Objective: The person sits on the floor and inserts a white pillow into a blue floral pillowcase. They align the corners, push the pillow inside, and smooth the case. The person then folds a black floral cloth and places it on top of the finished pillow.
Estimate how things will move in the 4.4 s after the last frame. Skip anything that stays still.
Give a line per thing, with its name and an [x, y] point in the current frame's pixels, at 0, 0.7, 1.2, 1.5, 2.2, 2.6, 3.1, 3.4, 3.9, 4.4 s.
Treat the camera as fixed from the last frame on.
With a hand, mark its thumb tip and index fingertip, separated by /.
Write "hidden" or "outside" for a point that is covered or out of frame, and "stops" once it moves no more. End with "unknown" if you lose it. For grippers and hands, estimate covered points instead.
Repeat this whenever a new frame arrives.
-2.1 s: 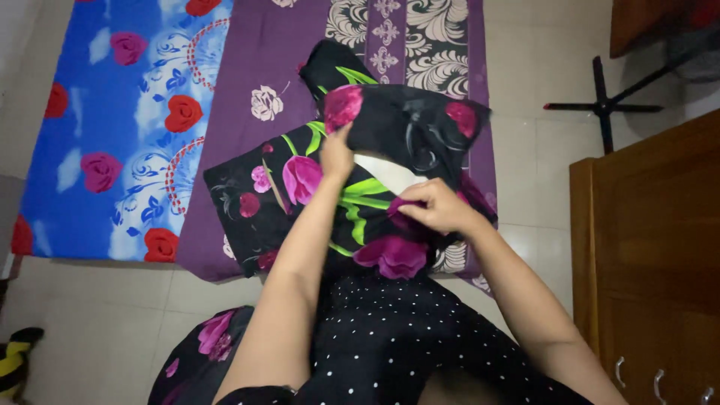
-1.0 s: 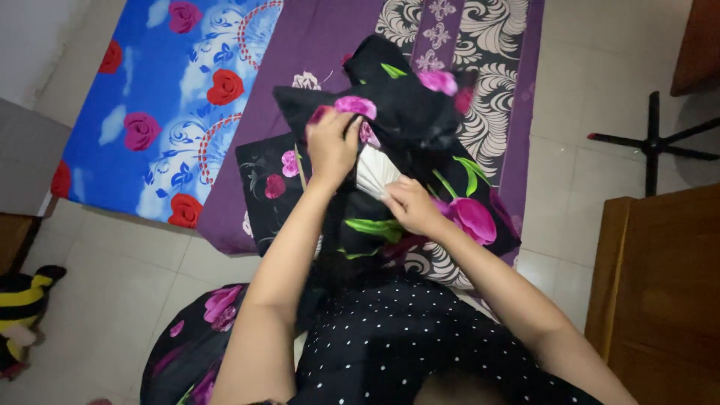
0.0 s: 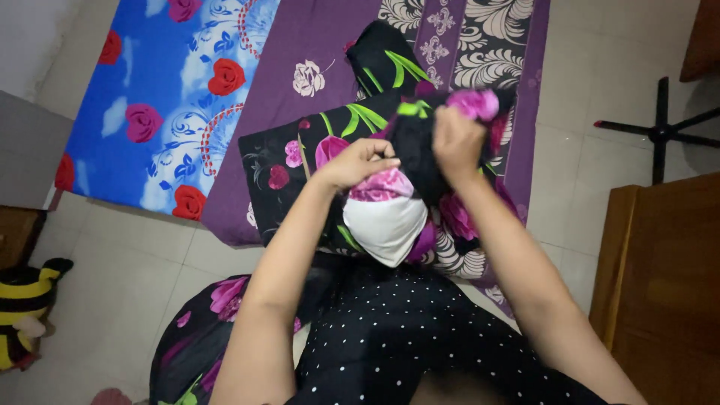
white pillow: [385, 227] [406, 209] [423, 181] [415, 184] [383, 150] [401, 173] [364, 161] [339, 163] [351, 200] [384, 186]
black floral pillowcase: [433, 152] [477, 183] [503, 185] [484, 204] [477, 195] [465, 223] [462, 205] [453, 196] [453, 142] [473, 143]
left hand: [396, 161]/[390, 165] [426, 191]/[410, 157] [398, 187]/[394, 179] [349, 170]/[348, 158] [392, 168]/[393, 145] [413, 151]/[399, 132] [335, 145]/[320, 127] [381, 184]/[352, 132] [377, 186]/[381, 177] [333, 191]/[331, 179]
right hand: [436, 117]/[440, 127] [430, 154]/[427, 152] [472, 127]/[480, 135] [496, 132]/[506, 149] [491, 143]/[505, 154] [475, 166]/[477, 142] [469, 190]/[471, 175] [436, 163]/[430, 138] [484, 144]/[478, 125] [524, 151]/[524, 138]

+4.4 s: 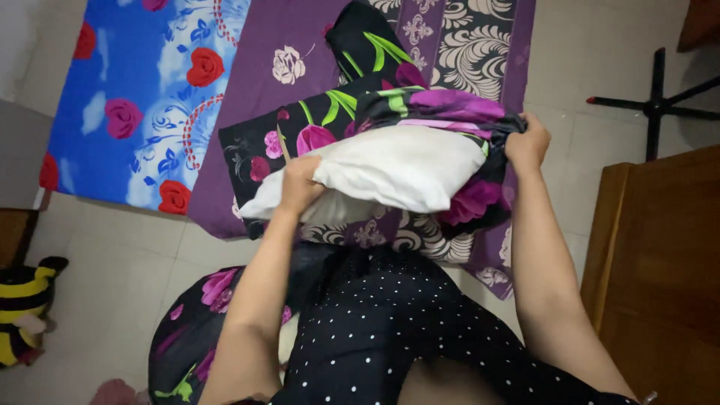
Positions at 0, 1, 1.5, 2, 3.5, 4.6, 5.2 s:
white pillow: [377, 172] [390, 160] [426, 192] stops
black floral pillowcase: [467, 124] [456, 151] [334, 189] [270, 315] outside stops
black tulip-print pillow: [304, 135] [304, 135] [304, 135] [304, 135] [218, 224] [188, 193] [224, 195]
blue floral cover: hidden hidden hidden hidden hidden [250, 199] [300, 215]
left hand: [324, 180]/[321, 167] [395, 156]/[388, 141] [336, 224]/[303, 195] [226, 380]/[198, 361] [214, 311]/[210, 301] [227, 251]/[196, 241] [283, 255]/[281, 245]
right hand: [520, 130]/[520, 117] [403, 168]/[422, 137] [333, 204]/[318, 186] [259, 292]/[255, 289] [225, 252]/[235, 234] [206, 208]/[204, 200] [317, 224]/[324, 218]

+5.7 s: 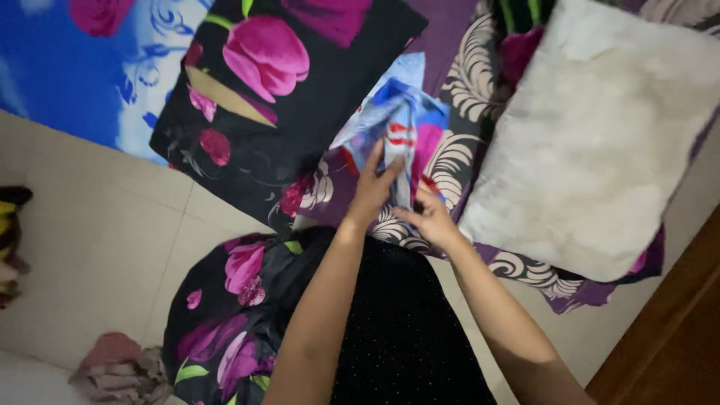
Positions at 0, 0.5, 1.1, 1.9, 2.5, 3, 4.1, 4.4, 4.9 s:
blue floral cover: [399, 126] [522, 275] outside outside [307, 163] [295, 171] [293, 379] stops
blue floral pillowcase: [403, 70] [403, 70] [403, 70] [403, 70] [403, 70] [397, 134] [523, 318] [546, 317] [503, 378]
left hand: [398, 161]/[388, 144] [445, 232]/[445, 240] outside/[633, 399] [545, 374]/[583, 320] [353, 186]/[364, 159] [357, 196]/[366, 166] [505, 275]/[510, 273] [511, 311]/[513, 319] [527, 402]/[532, 382]
right hand: [400, 211]/[398, 194] [513, 276]/[498, 266] outside [604, 338]/[581, 331] [425, 183]/[427, 184] [403, 182]/[416, 175] [539, 294]/[544, 293] [539, 279]/[546, 271] [675, 324]/[679, 318]

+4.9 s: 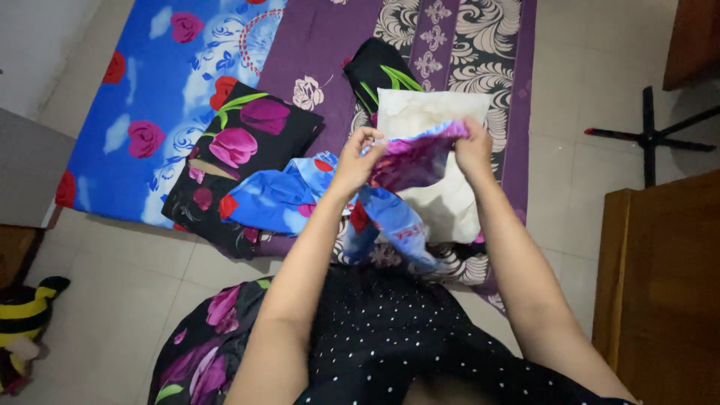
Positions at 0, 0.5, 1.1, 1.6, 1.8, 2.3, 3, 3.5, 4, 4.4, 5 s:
white pillow: [441, 186] [441, 186] [441, 186] [441, 186] [441, 186] [441, 186] [441, 186] [441, 186] [548, 25] [546, 50] [533, 88]
blue floral pillowcase: [399, 186] [438, 140] [396, 192] [411, 186] [430, 210] [449, 207] [437, 153] [449, 120] [451, 120] [431, 133] [423, 171]
left hand: [382, 143]/[383, 138] [366, 178]/[365, 180] [387, 154]/[398, 153] [405, 183]/[396, 168] [402, 203]/[401, 184] [401, 181]/[400, 167] [393, 160]/[390, 162] [421, 136]/[416, 137] [427, 114]/[428, 107] [466, 119]/[462, 109] [426, 106]/[419, 117]
right hand: [455, 136]/[449, 129] [512, 92]/[527, 74] [435, 174]/[443, 149] [431, 158]/[423, 157] [449, 158]/[443, 158] [503, 203]/[512, 185] [484, 174]/[490, 169] [485, 154]/[521, 139] [482, 131]/[487, 118] [468, 155]/[480, 148] [460, 144]/[469, 119]

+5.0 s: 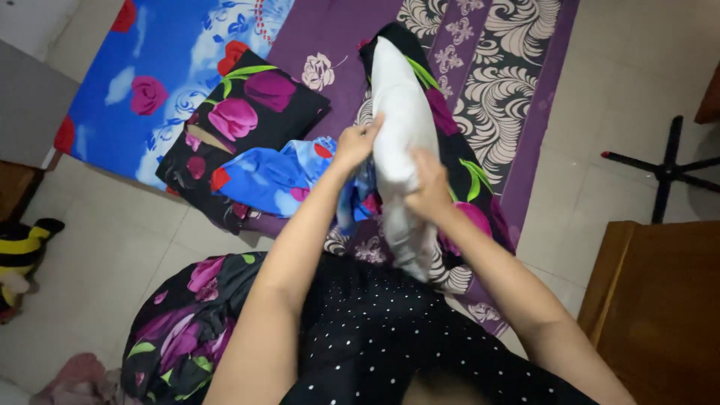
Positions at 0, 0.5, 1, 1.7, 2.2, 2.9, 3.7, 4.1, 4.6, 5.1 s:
white pillow: [403, 158] [411, 188] [402, 188] [380, 201] [370, 205] [395, 212] [395, 221] [430, 199] [417, 183] [396, 199]
blue floral pillowcase: [360, 194] [343, 184] [333, 187] [322, 151] [318, 148] [332, 154] [361, 124] [409, 145] [412, 122] [408, 133]
left hand: [382, 123]/[376, 132] [404, 186]/[407, 186] [352, 153]/[355, 143] [357, 114]/[359, 109] [376, 119]/[366, 107] [298, 108]/[293, 110] [404, 172]/[426, 163] [389, 215]/[404, 196] [396, 172]/[416, 140] [410, 182]/[422, 158]
right hand: [400, 173]/[412, 149] [400, 129]/[413, 94] [411, 128]/[410, 119] [378, 187]/[366, 134] [369, 178]/[376, 128] [402, 210]/[388, 197] [410, 167]/[414, 160] [483, 130]/[479, 121] [459, 155]/[478, 111] [443, 158]/[470, 118]

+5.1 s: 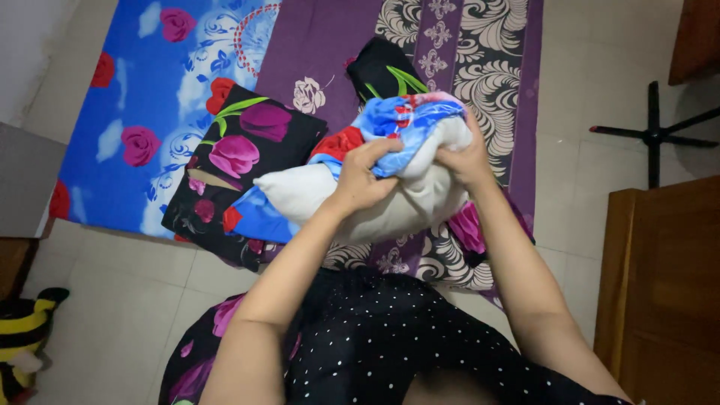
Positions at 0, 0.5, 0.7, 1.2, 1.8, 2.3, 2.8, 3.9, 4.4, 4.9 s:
white pillow: [388, 197] [440, 190] [426, 168] [437, 180] [416, 187] [419, 169] [400, 212] [396, 213] [398, 214] [418, 201]
blue floral pillowcase: [388, 129] [419, 134] [412, 110] [445, 99] [391, 140] [399, 122] [389, 137] [380, 142] [366, 121] [406, 134]
left hand: [398, 177]/[406, 151] [387, 200]/[404, 185] [322, 140]/[328, 121] [356, 169]/[361, 144] [403, 164]/[412, 156] [403, 184]/[403, 157] [390, 197]/[386, 167] [381, 200]/[368, 177] [362, 155]/[331, 115] [384, 218]/[381, 206]
right hand: [426, 148]/[445, 105] [475, 109]/[481, 102] [464, 127]/[469, 106] [540, 78]/[538, 71] [418, 206]/[432, 151] [421, 167]/[431, 132] [404, 162]/[411, 153] [422, 145]/[422, 134] [431, 133]/[425, 118] [473, 88]/[462, 84]

